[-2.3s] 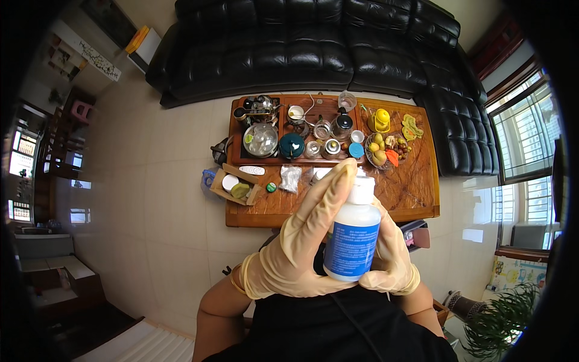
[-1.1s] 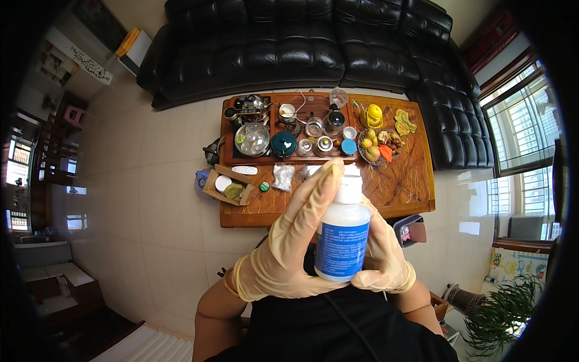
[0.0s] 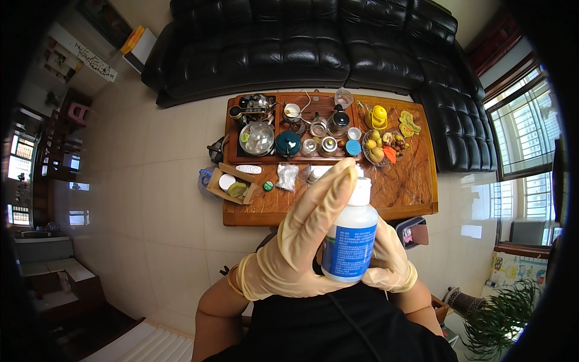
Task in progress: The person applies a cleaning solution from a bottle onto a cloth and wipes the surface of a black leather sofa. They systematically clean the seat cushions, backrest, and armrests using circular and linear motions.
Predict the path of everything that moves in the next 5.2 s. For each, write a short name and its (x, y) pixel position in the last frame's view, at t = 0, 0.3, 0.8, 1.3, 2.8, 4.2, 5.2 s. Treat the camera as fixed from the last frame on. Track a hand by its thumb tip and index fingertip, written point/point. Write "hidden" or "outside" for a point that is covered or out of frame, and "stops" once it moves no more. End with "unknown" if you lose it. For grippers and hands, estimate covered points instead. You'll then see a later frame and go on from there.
white bottle with blue label: (351, 234) (350, 234) (348, 223) (382, 198) (423, 215) (359, 217) (327, 221)
right hand: (357, 281)/(346, 194) (356, 279)/(344, 194) (349, 260)/(340, 187) (392, 221)/(374, 187) (379, 227)/(437, 187) (347, 230)/(363, 199) (322, 234)/(324, 197)

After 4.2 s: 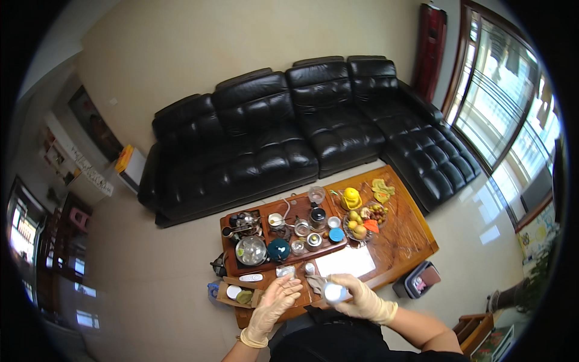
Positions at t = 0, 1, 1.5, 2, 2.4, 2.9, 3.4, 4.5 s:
white bottle with blue label: (336, 292) (311, 302) (318, 300) (316, 299) (319, 300) (319, 301) (315, 304) (349, 307)
left hand: (291, 293)/(291, 275) (303, 303)/(302, 281) (314, 300)/(309, 276) (311, 301)/(306, 275) (315, 302)/(308, 274) (315, 303)/(309, 275) (312, 306)/(306, 277) (279, 289)/(285, 266)
right hand: (332, 304)/(332, 279) (311, 313)/(302, 286) (316, 311)/(311, 284) (313, 312)/(308, 282) (315, 313)/(310, 282) (315, 315)/(311, 287) (312, 316)/(307, 289) (327, 322)/(335, 287)

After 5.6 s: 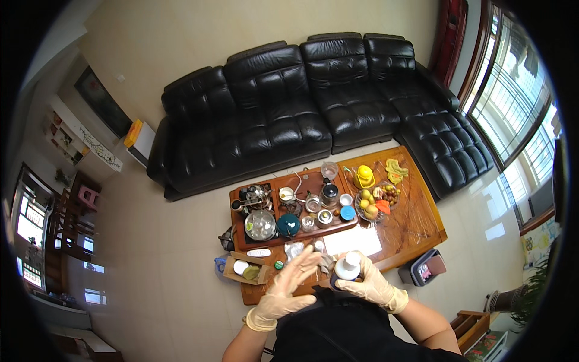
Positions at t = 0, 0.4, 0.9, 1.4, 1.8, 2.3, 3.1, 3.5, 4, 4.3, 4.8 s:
white bottle with blue label: (346, 270) (336, 275) (335, 275) (331, 282) (329, 284) (331, 285) (329, 285) (353, 266) (379, 249) (395, 246) (387, 258)
left hand: (319, 300)/(309, 246) (337, 306)/(333, 250) (338, 303)/(333, 248) (339, 300)/(331, 247) (337, 298)/(331, 248) (340, 302)/(332, 250) (336, 300)/(326, 250) (334, 305)/(316, 249) (296, 293)/(263, 247) (297, 292)/(265, 248) (337, 282)/(318, 250)
right hand: (336, 285)/(336, 258) (329, 289)/(326, 264) (332, 283)/(331, 264) (333, 280)/(331, 261) (329, 283)/(324, 257) (332, 283)/(330, 259) (335, 281)/(327, 260) (346, 278)/(350, 245) (369, 265)/(381, 233) (375, 270)/(396, 232) (376, 269)/(383, 260)

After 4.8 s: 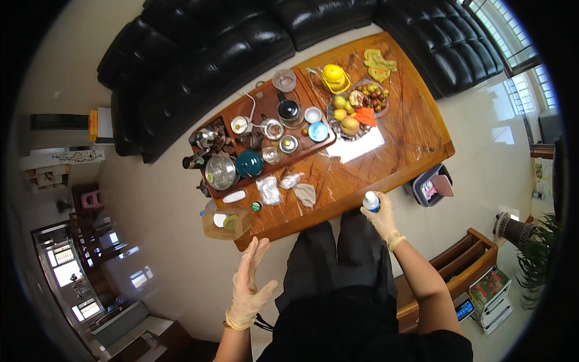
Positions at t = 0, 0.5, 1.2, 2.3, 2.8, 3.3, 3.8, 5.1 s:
white bottle with blue label: (372, 203) (341, 170) (331, 166) (331, 166) (331, 166) (331, 166) (331, 166) hidden
beige cleaning cloth: (305, 195) (305, 195) (305, 195) (281, 237) (327, 277) (444, 330) (473, 330) (483, 116)
left hand: (280, 282)/(253, 237) (302, 290)/(281, 262) (296, 292)/(282, 270) (274, 285)/(264, 266) (322, 287)/(324, 278) (442, 327)/(443, 325) (479, 315)/(477, 311) (486, 114)/(481, 115)
right hand: (362, 209)/(371, 196) (342, 178)/(340, 165) (327, 213)/(319, 211) (294, 231)/(285, 220) (335, 282)/(331, 276) (451, 329)/(448, 324) (478, 334)/(481, 328) (537, 159)/(535, 154)

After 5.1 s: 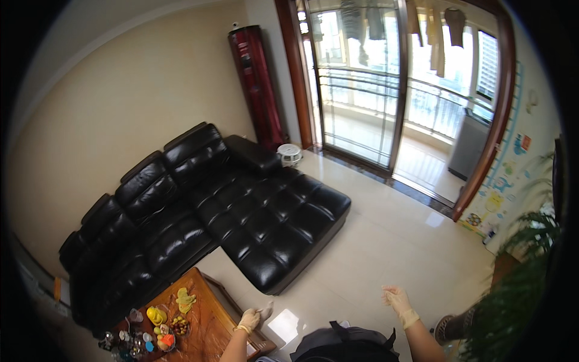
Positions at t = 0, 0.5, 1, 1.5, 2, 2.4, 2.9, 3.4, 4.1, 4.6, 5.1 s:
beige cleaning cloth: (265, 312) (309, 242) (345, 171) (365, 140) (343, 121) (309, 106) (288, 105) (283, 123) (265, 160) (255, 158) (243, 152)
left hand: (259, 312)/(261, 312) (246, 325)/(242, 327) (338, 168)/(341, 169) (360, 133)/(361, 136) (329, 118)/(332, 122) (298, 109)/(296, 109) (282, 100)/(279, 103) (278, 128)/(275, 132) (292, 166)/(294, 172) (294, 156)/(296, 162) (292, 157)/(295, 162)
right hand: (385, 293)/(381, 289) (370, 239)/(367, 238) (379, 181)/(378, 175) (373, 144)/(374, 146) (346, 117)/(347, 119) (318, 103)/(314, 105) (291, 106)/(289, 108) (278, 121)/(278, 123) (269, 159)/(263, 161) (259, 163)/(252, 163) (245, 155)/(238, 154)

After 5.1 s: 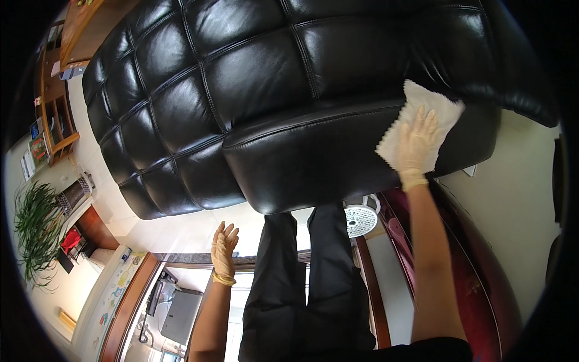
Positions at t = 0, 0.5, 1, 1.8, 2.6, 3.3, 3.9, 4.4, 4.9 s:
beige cleaning cloth: (421, 129) (422, 119) (428, 108) (429, 131) (486, 130) (442, 151) (399, 132) (349, 131) (274, 140)
left hand: (220, 234)/(224, 222) (223, 232)/(215, 219) (260, 189)/(243, 166) (385, 86)/(380, 74) (387, 85)/(381, 80) (384, 80)/(378, 77) (379, 63)/(373, 59) (215, 149)/(209, 140) (211, 193)/(208, 185)
right hand: (403, 123)/(421, 105) (411, 122)/(417, 99) (420, 111)/(426, 94) (401, 133)/(416, 113) (487, 118)/(494, 123) (422, 153)/(441, 148) (376, 153)/(383, 127) (323, 147)/(317, 117) (245, 170)/(237, 142)

